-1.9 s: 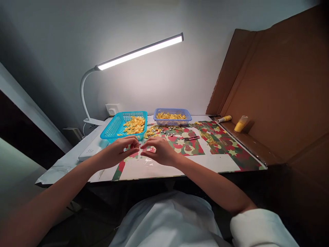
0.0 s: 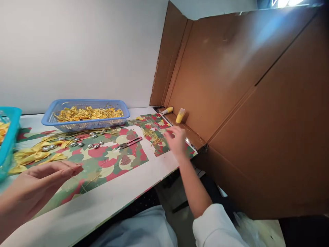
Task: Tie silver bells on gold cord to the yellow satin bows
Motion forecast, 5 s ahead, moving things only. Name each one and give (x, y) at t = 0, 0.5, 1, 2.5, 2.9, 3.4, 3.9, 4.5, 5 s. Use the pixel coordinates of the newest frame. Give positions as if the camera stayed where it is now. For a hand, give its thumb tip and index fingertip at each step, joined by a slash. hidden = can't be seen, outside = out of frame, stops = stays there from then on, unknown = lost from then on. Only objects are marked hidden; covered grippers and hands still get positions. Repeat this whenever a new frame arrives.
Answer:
right hand: (164, 134)/(163, 133) (187, 131)/(188, 132) (185, 122)/(185, 124) (84, 175)/(84, 177) (86, 173)/(87, 176) (87, 168)/(88, 172) (82, 169)/(81, 172) stops

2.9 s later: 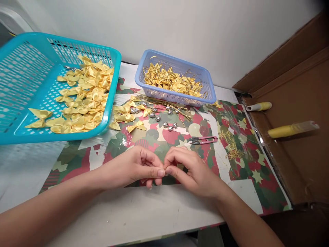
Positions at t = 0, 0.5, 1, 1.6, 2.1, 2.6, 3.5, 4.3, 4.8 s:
left hand: (168, 175)/(162, 181) (167, 172)/(162, 175) (166, 163)/(161, 169) (166, 159)/(162, 168) stops
right hand: (166, 167)/(168, 174) (167, 161)/(169, 169) (164, 161)/(161, 161) (163, 162)/(159, 160) stops

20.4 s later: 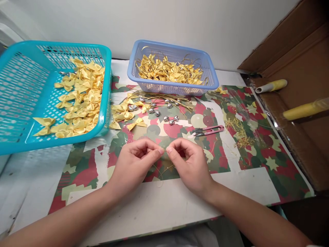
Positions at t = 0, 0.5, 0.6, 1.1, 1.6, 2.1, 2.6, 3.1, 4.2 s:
right hand: (168, 148)/(170, 156) (168, 148)/(170, 157) (168, 149)/(171, 156) (169, 149)/(170, 156) (168, 149)/(170, 157) (168, 148)/(170, 156) (169, 148)/(170, 156) (168, 148)/(170, 156) (175, 143)/(174, 149)

